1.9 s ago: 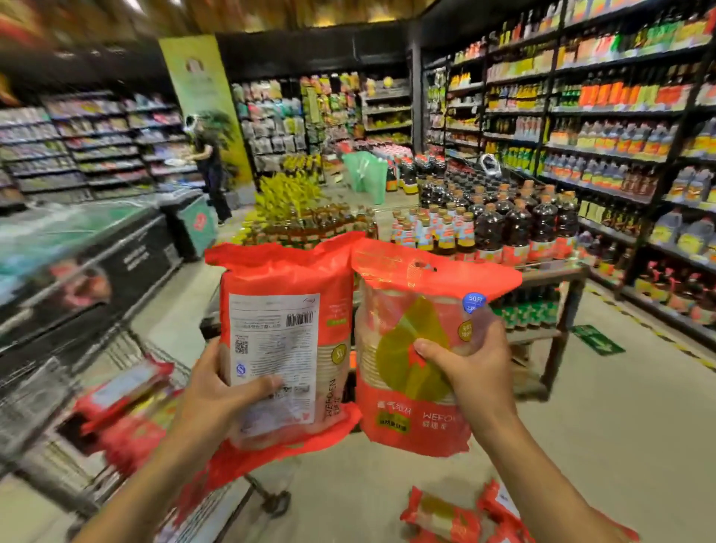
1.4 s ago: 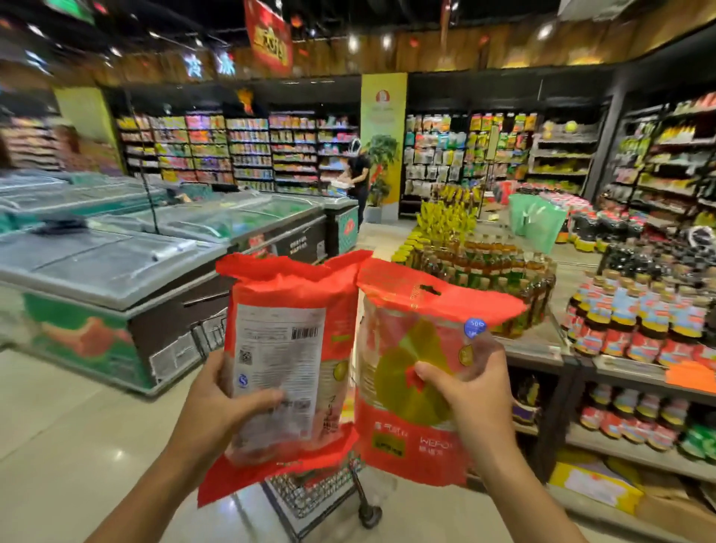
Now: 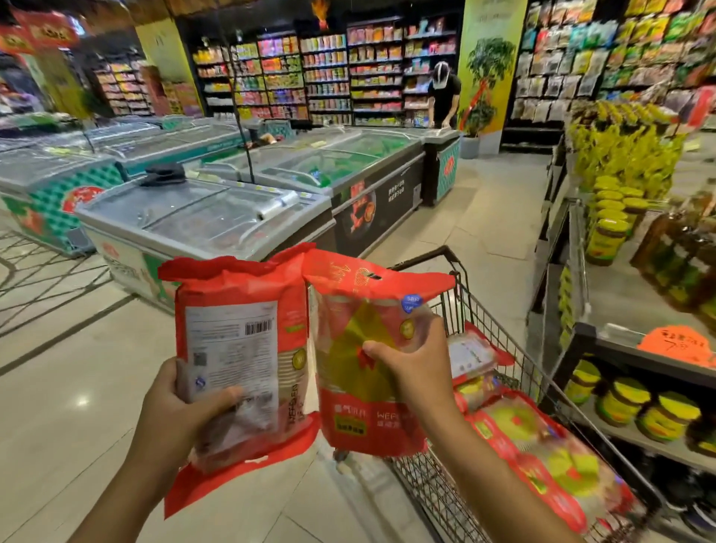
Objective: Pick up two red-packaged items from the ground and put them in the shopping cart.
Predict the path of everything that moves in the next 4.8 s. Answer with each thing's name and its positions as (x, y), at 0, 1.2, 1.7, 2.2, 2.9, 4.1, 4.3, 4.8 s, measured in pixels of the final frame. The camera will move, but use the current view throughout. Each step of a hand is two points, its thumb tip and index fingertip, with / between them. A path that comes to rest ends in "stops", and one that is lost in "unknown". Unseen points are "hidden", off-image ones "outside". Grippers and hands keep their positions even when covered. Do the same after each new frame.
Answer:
red pack of paper cups: (241, 369) (495, 379) (497, 424) (502, 404) (466, 340) hidden hidden hidden
red pack of paper cups: (369, 353) (566, 443) (565, 482) (564, 447) (564, 460) (564, 460) (564, 460) hidden
left hand: (247, 402)/(220, 366) (492, 370)/(489, 356) (495, 408)/(498, 399) (514, 386)/(517, 368) (529, 329)/(559, 309) unknown
right hand: (362, 345)/(401, 312) (573, 419)/(621, 444) (576, 446)/(614, 483) (577, 414)/(612, 433) (539, 331)/(595, 328) unknown

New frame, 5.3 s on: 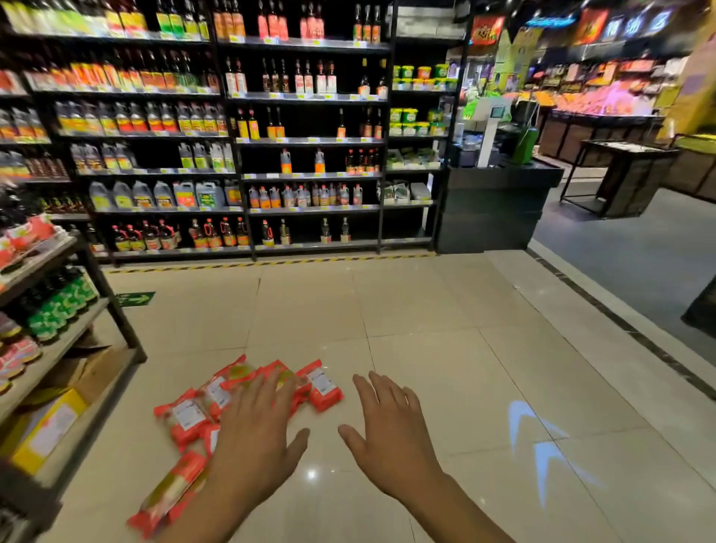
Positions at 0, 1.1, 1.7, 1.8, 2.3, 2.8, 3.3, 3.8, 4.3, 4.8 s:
red pack of paper cups: (255, 396) (255, 396) (255, 396) (255, 396) (254, 398) (249, 392) (190, 276) (168, 199) (140, 219) (161, 284)
red pack of paper cups: (282, 376) (282, 376) (282, 376) (282, 376) (282, 380) (278, 369) (235, 253) (224, 188) (173, 209) (151, 245)
left hand: (306, 437)/(289, 391) (263, 288)/(248, 279) (256, 336)/(242, 329) (259, 350)/(244, 345) (259, 388)/(242, 397) (253, 381)/(232, 389) (201, 268)/(176, 266) (188, 193)/(150, 185) (172, 207)/(120, 205) (205, 249)/(143, 284)
right hand: (340, 426)/(354, 389) (285, 272)/(285, 258) (278, 317)/(279, 311) (280, 332)/(281, 326) (278, 374)/(284, 369) (274, 365)/(281, 356) (233, 248)/(240, 238) (225, 184)/(229, 170) (185, 205)/(171, 192) (176, 226)/(120, 223)

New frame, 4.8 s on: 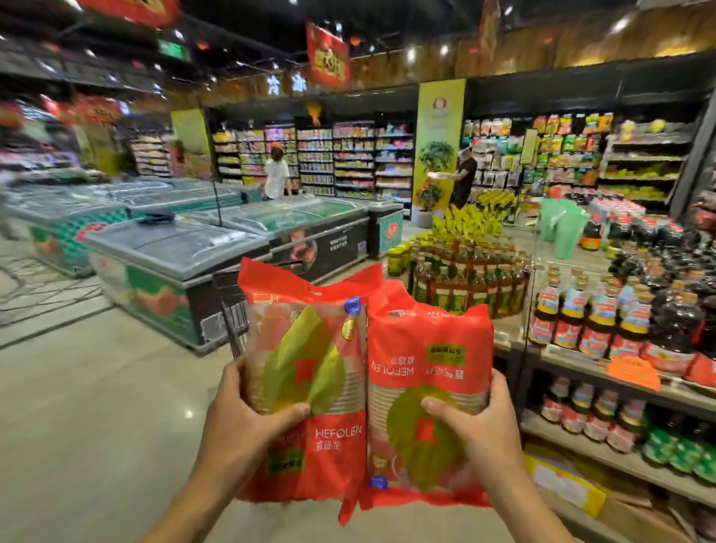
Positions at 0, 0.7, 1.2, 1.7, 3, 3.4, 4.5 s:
red pack of paper cups: (304, 386) (38, 387) (39, 333) (52, 310) (196, 241) (242, 247) (290, 315)
red pack of paper cups: (428, 401) (182, 376) (156, 328) (139, 303) (227, 247) (256, 255) (300, 330)
left hand: (313, 415)/(268, 357) (26, 413)/outside (40, 334)/outside (48, 303)/(14, 291) (188, 240)/(184, 228) (231, 241)/(239, 238) (286, 302)/(292, 299)
right hand: (416, 407)/(459, 367) (139, 380)/(207, 334) (137, 322)/(172, 296) (116, 294)/(151, 278) (219, 243)/(235, 236) (249, 249)/(267, 250) (299, 315)/(314, 325)

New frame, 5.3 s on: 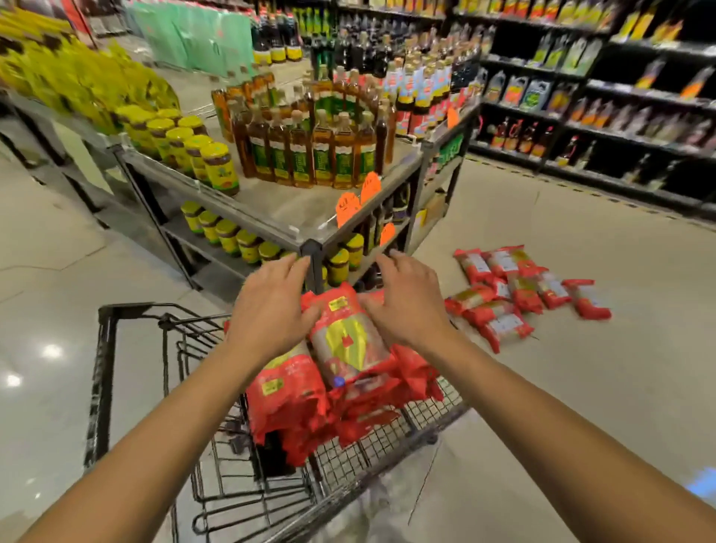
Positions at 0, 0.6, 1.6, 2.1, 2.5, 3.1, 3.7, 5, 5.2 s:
left hand: (324, 301)/(303, 256) outside outside outside outside outside outside (572, 274)/(556, 265) (556, 283)/(541, 282)
right hand: (357, 292)/(377, 254) outside outside outside outside outside outside (602, 279)/(603, 276) (590, 289)/(592, 293)

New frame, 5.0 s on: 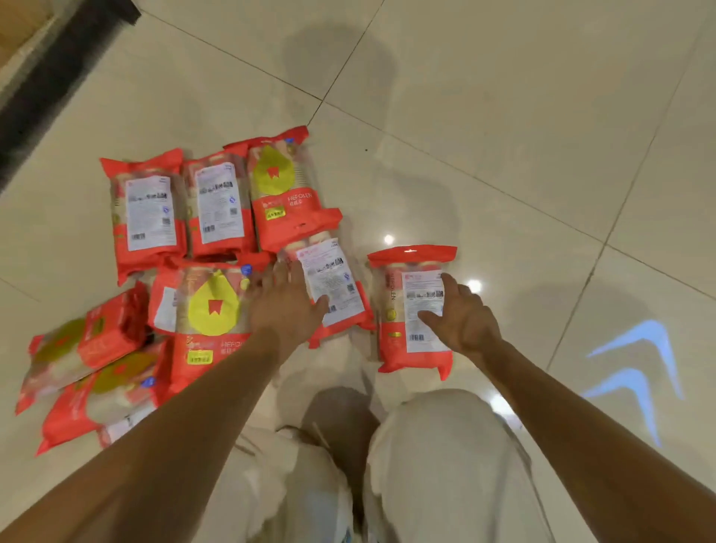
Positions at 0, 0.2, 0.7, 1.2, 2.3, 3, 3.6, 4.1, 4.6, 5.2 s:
red pack of paper cups: (328, 280) (324, 282) (324, 282) outside hidden hidden hidden hidden hidden hidden
red pack of paper cups: (414, 310) (417, 304) (418, 292) hidden hidden hidden hidden hidden hidden hidden
left hand: (326, 297)/(291, 256) (323, 284)/(297, 271) (328, 289)/(314, 277) unknown
right hand: (418, 312)/(442, 279) (412, 300)/(439, 287) (409, 298)/(429, 286) unknown

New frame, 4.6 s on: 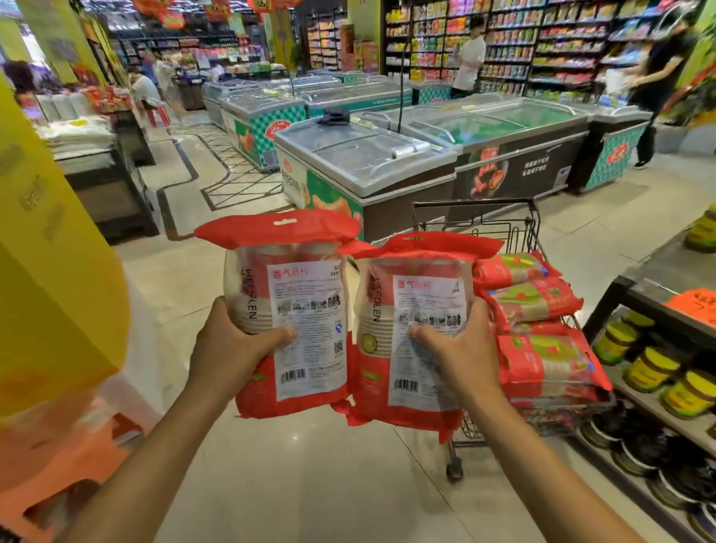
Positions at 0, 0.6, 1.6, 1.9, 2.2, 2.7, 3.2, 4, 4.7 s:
red pack of paper cups: (288, 317) (345, 205) (503, 210) (505, 215) (511, 229) (515, 242) (519, 225) (519, 225) hidden
red pack of paper cups: (416, 333) (409, 224) (534, 248) (542, 280) (545, 308) (547, 324) (546, 308) stops
left hand: (297, 330)/(259, 304) (348, 218)/(335, 204) (496, 224)/(500, 216) (503, 226)/(509, 225) (510, 238)/(515, 238) (515, 247)/(516, 244) (529, 238)/(539, 230) (600, 232)/(643, 218) (481, 286)/(533, 294)
right hand: (412, 330)/(448, 304) (417, 235)/(449, 224) (543, 260)/(574, 270) (551, 292)/(574, 303) (552, 315)/(574, 330) (556, 324)/(579, 350) (556, 275)/(588, 281) (602, 244)/(661, 244) (464, 292)/(477, 312)

